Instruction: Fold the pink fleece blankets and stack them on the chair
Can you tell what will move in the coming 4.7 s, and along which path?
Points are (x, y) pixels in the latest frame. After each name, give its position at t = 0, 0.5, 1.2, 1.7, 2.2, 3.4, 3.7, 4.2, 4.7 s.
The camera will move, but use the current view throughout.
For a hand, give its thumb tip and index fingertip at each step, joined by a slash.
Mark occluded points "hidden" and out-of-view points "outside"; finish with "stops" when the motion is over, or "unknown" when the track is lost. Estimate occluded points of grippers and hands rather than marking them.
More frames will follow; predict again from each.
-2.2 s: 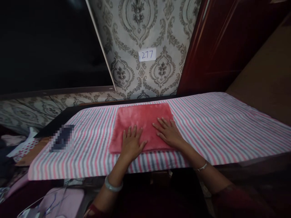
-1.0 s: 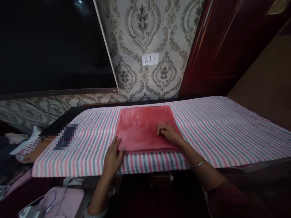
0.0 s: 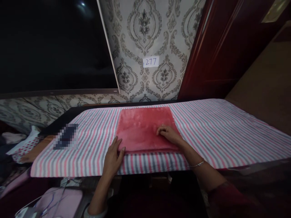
left hand: (123, 148)/(122, 139) (123, 148)/(122, 140) (124, 154)/(121, 141) (122, 151)/(121, 141) (138, 138)/(133, 128) (138, 120)/(135, 113) (138, 120)/(135, 113) (146, 141)/(145, 128) (146, 149)/(147, 134)
right hand: (160, 132)/(155, 133) (159, 129)/(154, 128) (122, 122)/(120, 122) (124, 124)/(121, 124) (157, 132)/(157, 123) (149, 118)/(149, 111) (149, 118)/(149, 112) (149, 142)/(146, 128) (159, 140)/(157, 129)

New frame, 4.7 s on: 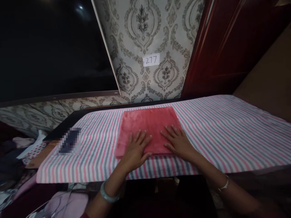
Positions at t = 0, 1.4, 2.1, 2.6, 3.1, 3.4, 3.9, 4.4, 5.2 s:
left hand: (150, 153)/(150, 137) (134, 145)/(131, 135) (133, 144)/(130, 135) (138, 148)/(138, 138) (153, 153)/(154, 140) (153, 155)/(156, 143) (153, 155)/(156, 143) (153, 155)/(156, 142) (135, 141)/(132, 131)
right hand: (163, 143)/(161, 131) (160, 150)/(156, 140) (158, 153)/(152, 142) (173, 149)/(172, 137) (168, 149)/(163, 139) (168, 147)/(163, 139) (160, 130)/(157, 129) (159, 128)/(157, 130) (168, 137)/(167, 128)

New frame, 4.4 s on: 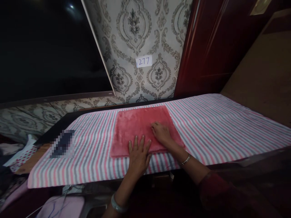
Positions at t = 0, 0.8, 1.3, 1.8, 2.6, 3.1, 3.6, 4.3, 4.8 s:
folded pink fleece blanket: (145, 130) (145, 130) (145, 130) (145, 134) (144, 131) (144, 125) (144, 134) (144, 137) (144, 137)
left hand: (148, 153)/(151, 140) (130, 140)/(127, 131) (130, 144)/(126, 135) (118, 144)/(113, 138) (116, 158)/(117, 141) (107, 130)/(106, 126) (119, 106)/(116, 112) (139, 129)/(136, 120) (138, 127)/(136, 120)
right hand: (153, 127)/(151, 129) (162, 135)/(161, 127) (167, 141)/(162, 133) unknown

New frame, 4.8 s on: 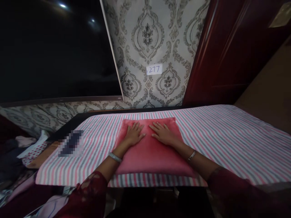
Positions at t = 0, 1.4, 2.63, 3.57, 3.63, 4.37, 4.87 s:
folded pink fleece blanket: (151, 145) (151, 145) (150, 145) (151, 144) (151, 144) (151, 131) (151, 136)
left hand: (145, 133)/(143, 125) (148, 161)/(148, 145) unknown
right hand: (152, 133)/(151, 125) (157, 159)/(154, 144) (184, 140)/(182, 132) (184, 154)/(177, 144) (183, 154)/(176, 143) (174, 113)/(173, 118) (158, 129)/(160, 120)

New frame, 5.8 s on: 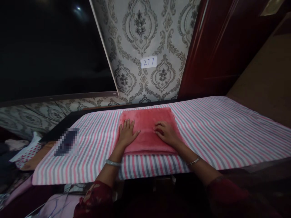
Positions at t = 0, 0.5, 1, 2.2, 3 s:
right hand: (156, 131)/(154, 130) (158, 131)/(157, 131) (157, 132)/(154, 132) (157, 114)/(161, 109) (150, 127)/(149, 119)

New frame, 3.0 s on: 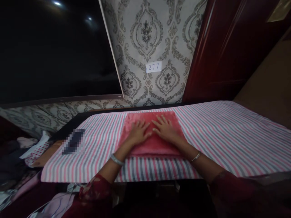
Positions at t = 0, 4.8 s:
folded pink fleece blanket: (151, 133) (171, 137)
right hand: (154, 130)/(154, 122) (212, 143)/(211, 131)

